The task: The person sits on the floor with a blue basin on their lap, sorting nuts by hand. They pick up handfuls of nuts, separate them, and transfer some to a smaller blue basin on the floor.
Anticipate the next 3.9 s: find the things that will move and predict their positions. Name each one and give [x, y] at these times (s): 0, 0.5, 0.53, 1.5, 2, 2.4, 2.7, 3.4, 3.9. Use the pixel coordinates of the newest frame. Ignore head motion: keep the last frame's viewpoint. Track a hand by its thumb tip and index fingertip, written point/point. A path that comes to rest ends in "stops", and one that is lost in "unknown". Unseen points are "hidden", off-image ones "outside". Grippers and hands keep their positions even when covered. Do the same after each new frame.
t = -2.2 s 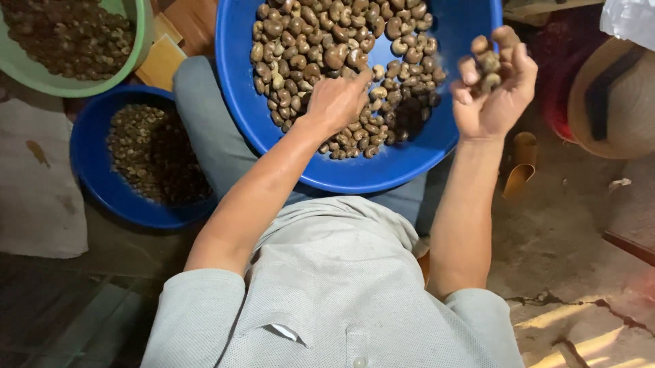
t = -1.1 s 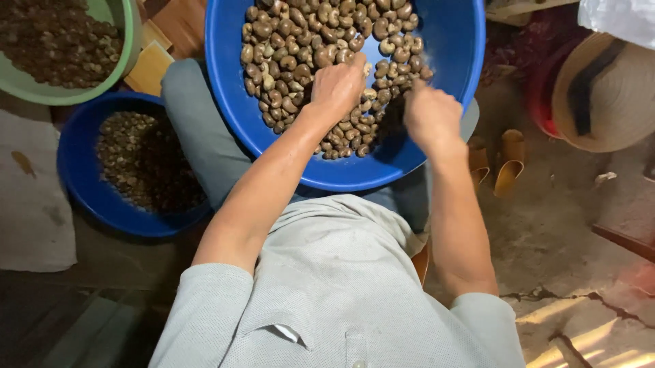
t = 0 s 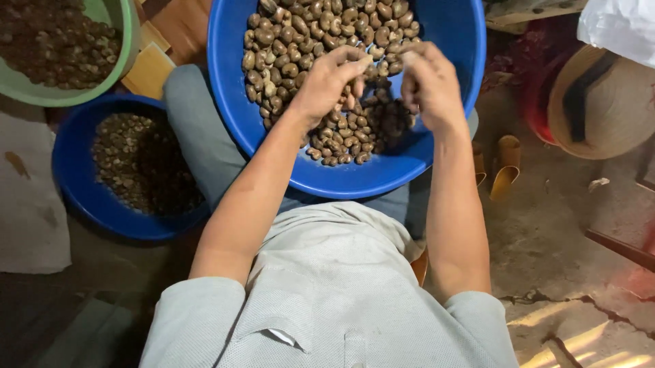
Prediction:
handful of brown cashew nuts: [412, 90] [341, 104] [344, 107] [459, 162] hidden hidden hidden hidden hidden
left hand: [363, 63]/[371, 64] [356, 99]/[359, 95] [360, 106]/[361, 99] [348, 115]/[380, 92] [360, 126]/[357, 129] [372, 125]/[371, 122] [356, 93]/[361, 86] [340, 117]/[340, 114] [346, 125]/[345, 126]
right hand: [409, 58]/[402, 53] [356, 87]/[338, 91] [357, 87]/[340, 91] [479, 150]/[468, 149] [455, 155]/[447, 155] [481, 139]/[487, 133] [438, 124]/[440, 107] [387, 98]/[385, 87] [440, 63]/[430, 81]

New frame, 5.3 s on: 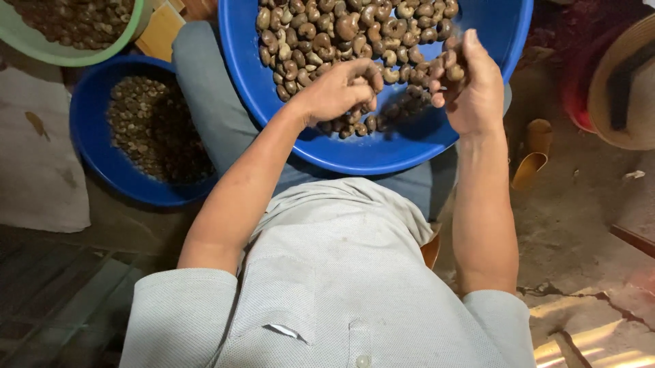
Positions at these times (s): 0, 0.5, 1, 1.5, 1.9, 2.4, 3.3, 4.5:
handful of brown cashew nuts: [454, 74] [439, 82] [425, 90] [411, 98] [364, 111] [400, 98] [489, 66] [375, 106]
left hand: [367, 96]/[376, 94] [347, 120]/[341, 118] [358, 112]/[349, 108] [350, 35]/[357, 59] [322, 109]/[325, 103] [338, 110]/[324, 117] [359, 121]/[363, 100] [389, 76]/[396, 60]
right hand: [475, 35]/[450, 52] [419, 66]/[425, 75] [385, 120]/[394, 115] [417, 82]/[398, 78] [349, 123]/[359, 117] [363, 128]/[374, 122] [516, 40]/[486, 39] [389, 68]/[362, 81]

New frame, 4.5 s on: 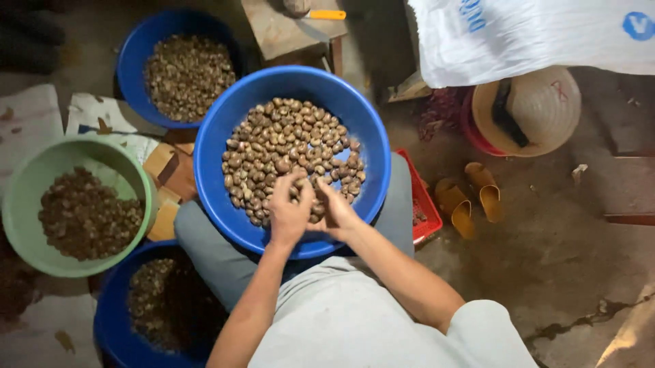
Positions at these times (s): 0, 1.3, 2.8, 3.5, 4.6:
handful of brown cashew nuts: [316, 208] [436, 186] hidden hidden hidden
left hand: [309, 187]/[308, 177] [339, 250]/[331, 243] [303, 213]/[307, 207] [304, 213]/[306, 209] [308, 204]/[319, 196]
right hand: [319, 181]/[308, 196] [452, 170]/[436, 171] [359, 170]/[352, 159] [356, 175]/[349, 167] [344, 187]/[340, 184]

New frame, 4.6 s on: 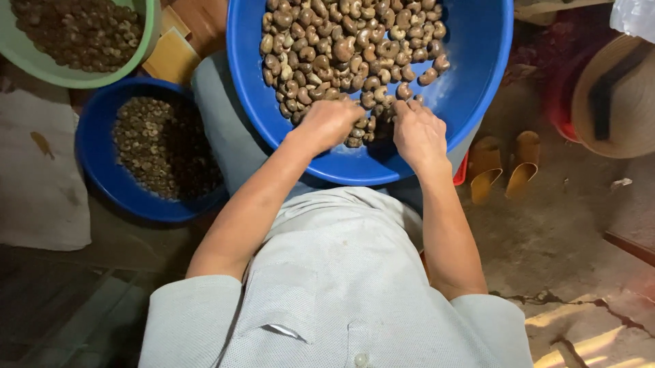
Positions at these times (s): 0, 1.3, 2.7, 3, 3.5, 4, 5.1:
left hand: [345, 116]/[361, 110] [353, 102]/[352, 90] [347, 102]/[344, 103] [349, 98]/[345, 101] [349, 92]/[347, 85] [359, 103]/[359, 90] [349, 112]/[354, 107]
right hand: [402, 116]/[398, 110] [409, 101]/[409, 73] [407, 98]/[404, 65] [417, 82]/[406, 56] [408, 72]/[414, 57] [385, 107]/[386, 100] [469, 48]/[463, 41]

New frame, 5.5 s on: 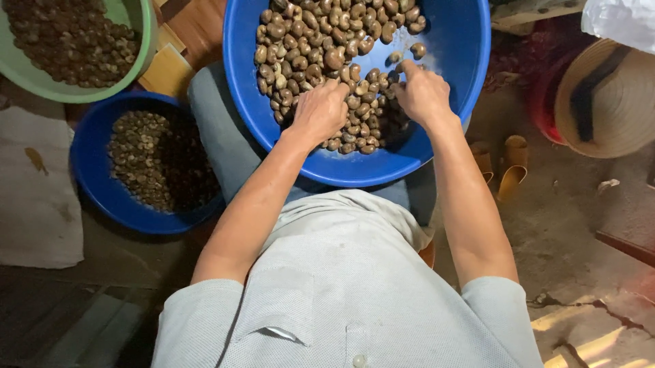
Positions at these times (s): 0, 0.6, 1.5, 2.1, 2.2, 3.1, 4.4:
handful of brown cashew nuts: [444, 57] [453, 54] [422, 73] hidden hidden hidden hidden
left hand: [339, 102]/[341, 98] [339, 101]/[340, 99] [339, 101]/[344, 92] [343, 115]/[354, 109] [343, 114]/[351, 109] [335, 98]/[331, 98] [328, 98]/[321, 97]
right hand: [399, 89]/[405, 71] [480, 27]/[445, 20] [417, 53]/[411, 57] [377, 106]/[375, 104] [390, 97]/[392, 92] [411, 87]/[415, 82] [387, 122]/[388, 121]

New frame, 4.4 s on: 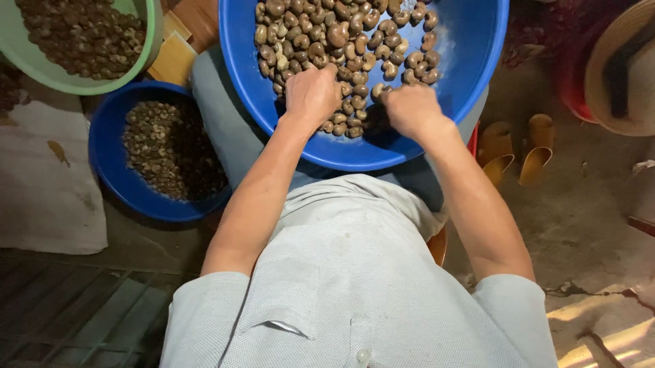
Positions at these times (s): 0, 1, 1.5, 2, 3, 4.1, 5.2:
handful of brown cashew nuts: hidden hidden hidden [424, 72] [451, 42] [420, 41] hidden
left hand: [333, 85]/[326, 84] [335, 90]/[334, 86] [336, 86]/[340, 74] [340, 95]/[339, 75] [338, 88]/[343, 75] [338, 98]/[341, 86] [351, 91]/[345, 77]
right hand: [396, 109]/[396, 107] [397, 117]/[404, 118] [389, 121]/[398, 116] [428, 42]/[412, 50] [460, 23]/[443, 10] [417, 49]/[419, 45] [401, 40]/[413, 14]

